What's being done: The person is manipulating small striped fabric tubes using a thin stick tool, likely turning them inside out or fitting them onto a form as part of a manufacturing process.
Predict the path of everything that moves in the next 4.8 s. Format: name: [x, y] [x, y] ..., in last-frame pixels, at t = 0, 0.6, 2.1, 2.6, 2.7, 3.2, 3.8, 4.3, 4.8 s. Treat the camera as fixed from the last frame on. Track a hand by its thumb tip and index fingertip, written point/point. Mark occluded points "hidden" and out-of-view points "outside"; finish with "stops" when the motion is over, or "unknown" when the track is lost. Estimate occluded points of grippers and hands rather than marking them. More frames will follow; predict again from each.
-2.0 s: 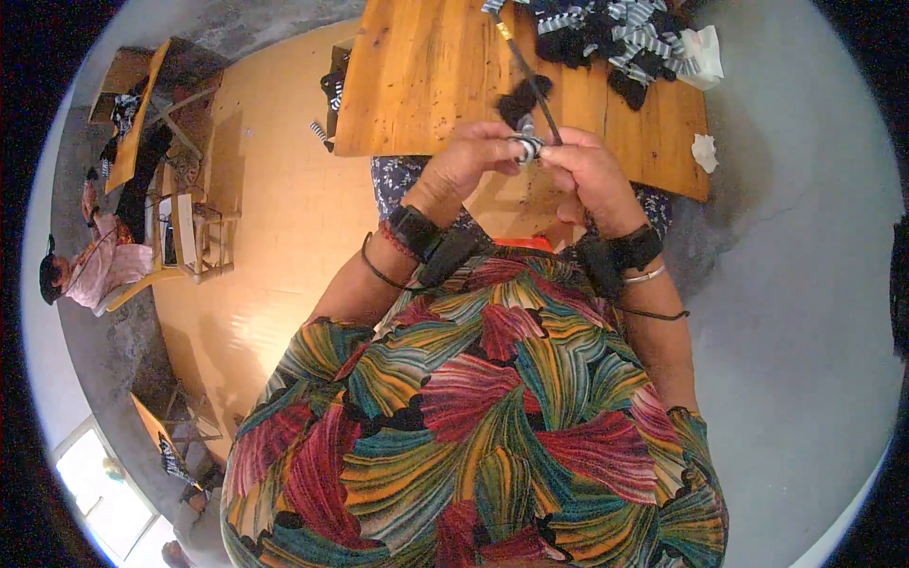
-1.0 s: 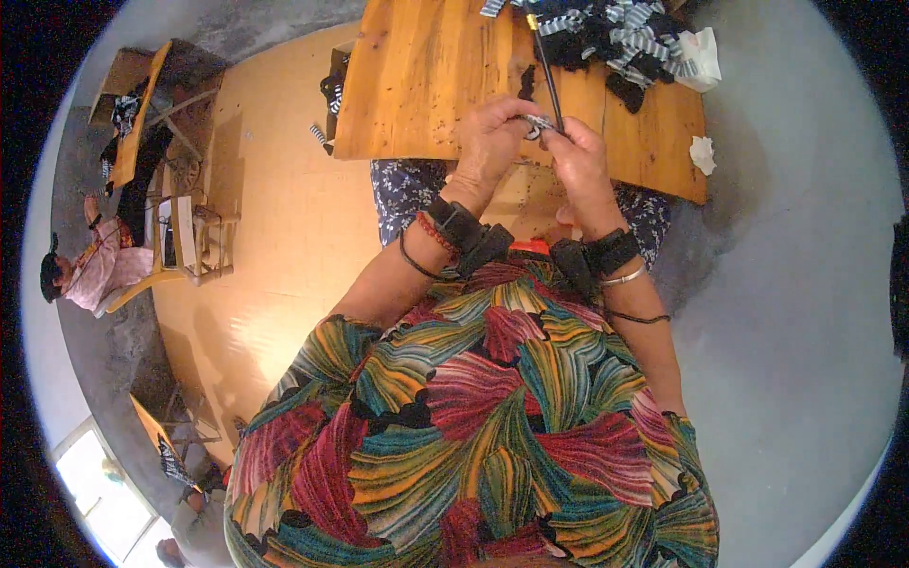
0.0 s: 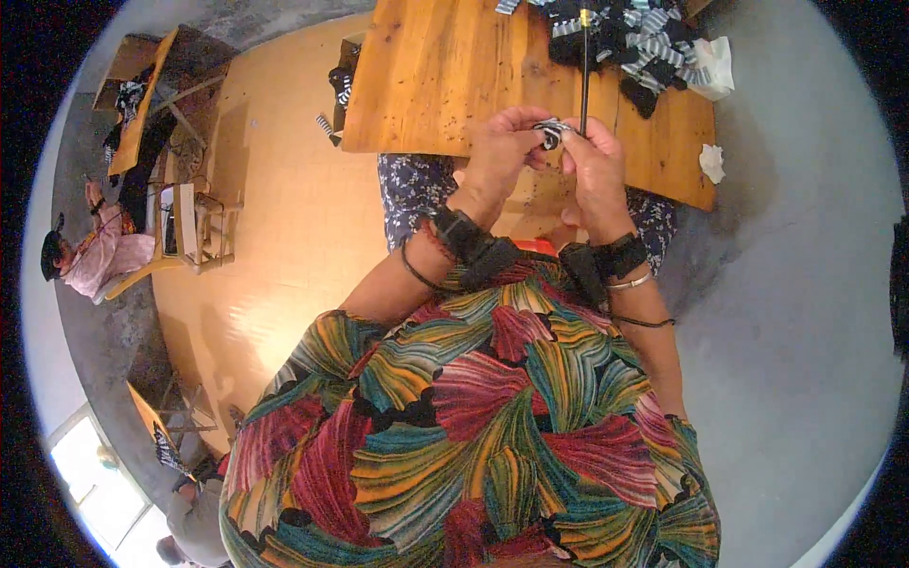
black-and-white striped fabric tube with black end: [550, 132] [540, 124] [547, 140] [542, 134] [550, 126] [531, 106] [517, 117] [488, 96] [488, 99]
thin dark stick with brass tip: [585, 82] [574, 75] [555, 81] [590, 98] [596, 96] [579, 70] [569, 66] [550, 151] [542, 155]
left hand: [544, 132]/[549, 119] [532, 118]/[537, 111] [534, 130]/[544, 125] [531, 134]/[544, 120] [523, 132]/[542, 115] [541, 122]/[541, 96] [493, 87]/[518, 90] [455, 62]/[482, 72] [516, 89]/[529, 104]
right hand: [565, 131]/[560, 129] [557, 126]/[557, 115] [564, 136]/[570, 112] [565, 138]/[563, 113] [568, 134]/[568, 109] [549, 124]/[552, 94] [552, 117]/[552, 95] [586, 185]/[582, 182] [554, 172]/[555, 184]

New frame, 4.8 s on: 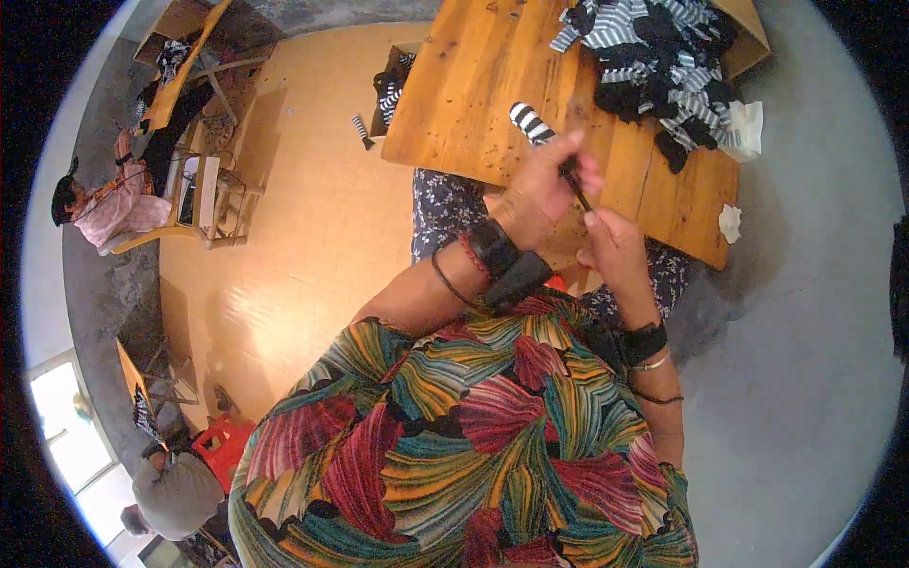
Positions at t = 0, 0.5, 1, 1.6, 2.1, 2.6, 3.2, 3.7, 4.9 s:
black-and-white striped fabric tube with black end: [541, 135] [548, 131] [542, 112] [537, 109] [535, 109] [537, 105] [557, 128] [545, 120] [576, 131]
thin dark stick with brass tip: [581, 197] [576, 181] [574, 175] [585, 179] [586, 182] [585, 189] [585, 190] [585, 191] hidden
left hand: [570, 131]/[579, 148] [520, 89]/[546, 79] [573, 113]/[579, 106] [515, 66]/[534, 70] [531, 72]/[539, 72] [574, 101]/[560, 81] [570, 114]/[585, 112] [558, 96]/[561, 93] [590, 122]/[593, 119]
right hand: [589, 216]/[588, 227] [595, 215]/[586, 227] [580, 189]/[575, 211] [607, 223]/[605, 235] [607, 223]/[602, 239] [597, 221]/[596, 237] [587, 197]/[576, 220] [593, 213]/[585, 227] [596, 202]/[583, 215]

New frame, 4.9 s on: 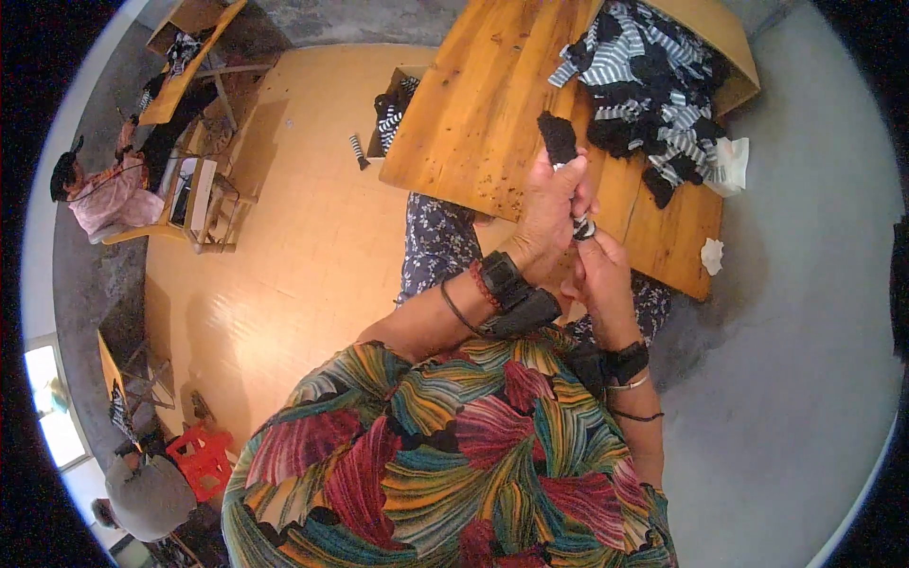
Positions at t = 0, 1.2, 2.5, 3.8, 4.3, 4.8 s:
black-and-white striped fabric tube with black end: [567, 165] [582, 189] [575, 221] [548, 204] [583, 186] [577, 193]
left hand: [582, 157]/[584, 154] [575, 135]/[594, 141] [456, 210]/[466, 220] [549, 142]/[559, 151] [591, 126]/[598, 141] [570, 116]/[583, 136]
right hand: [583, 234]/[569, 246] [588, 247]/[577, 259] [582, 266]/[574, 274] [552, 252]/[541, 261] [591, 237]/[580, 248] [589, 238]/[579, 249]

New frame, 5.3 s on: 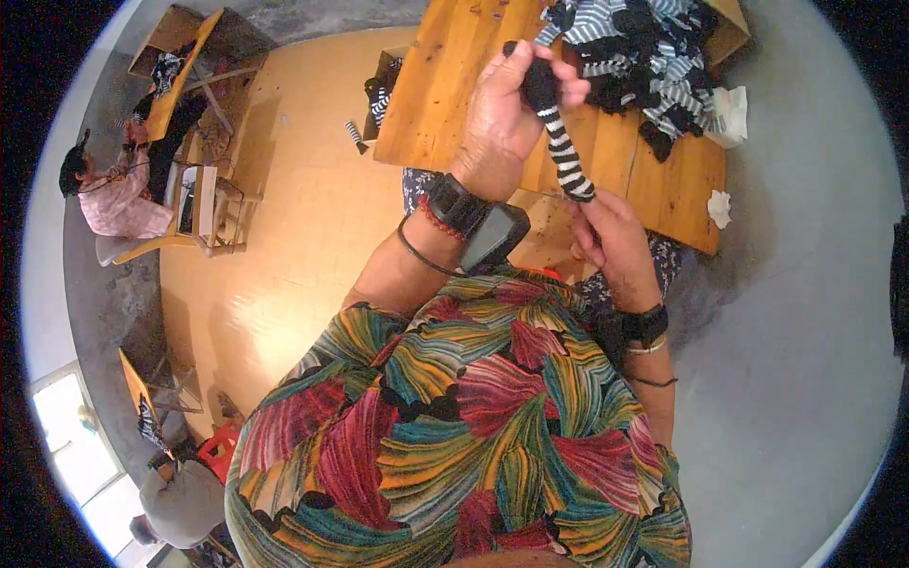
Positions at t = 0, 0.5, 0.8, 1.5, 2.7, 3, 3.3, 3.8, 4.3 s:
black-and-white striped fabric tube with black end: [554, 128] [589, 127] [598, 127] [596, 146] [603, 142] [598, 143] [602, 145] [599, 151] [617, 156]
left hand: [521, 47]/[550, 59] [549, 66]/[576, 67] [555, 76]/[575, 61] [573, 99]/[586, 96] [594, 99]/[602, 101] [581, 94]/[597, 101] [590, 116]/[611, 121] [600, 83]/[609, 99] [623, 100]/[625, 93]
right hand: [585, 197]/[572, 213] [599, 196]/[585, 206] [603, 198]/[590, 202] [609, 222]/[595, 233] [612, 214]/[599, 233] [623, 225]/[611, 241] [602, 222]/[591, 237] [616, 224]/[601, 237] [612, 223]/[601, 238]

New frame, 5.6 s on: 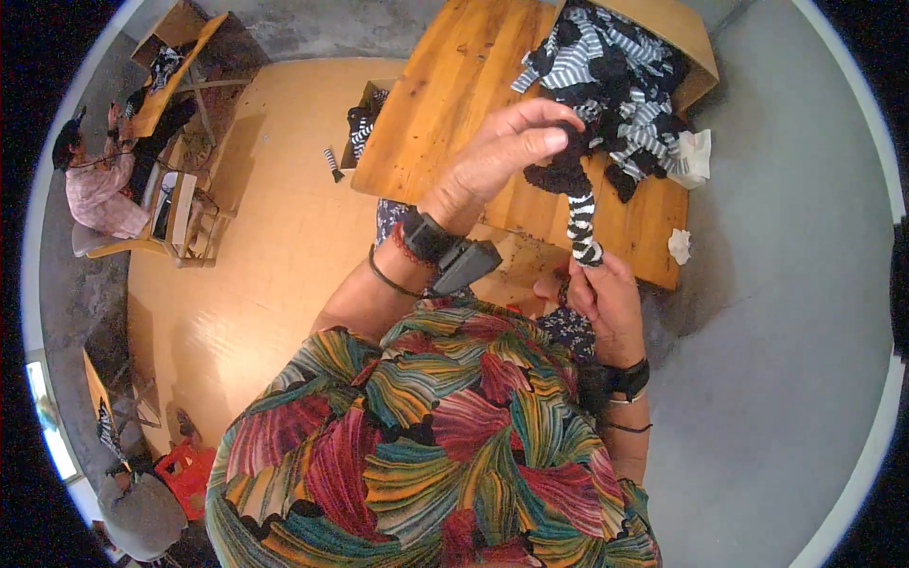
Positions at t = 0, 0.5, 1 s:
black-and-white striped fabric tube with black end: [578, 195] [579, 184] [570, 177]
left hand: [568, 137]/[578, 134] [575, 126]/[581, 118] [546, 107]/[574, 130]
right hand: [586, 260]/[575, 271] [581, 256]/[567, 263] [572, 240]/[559, 253]

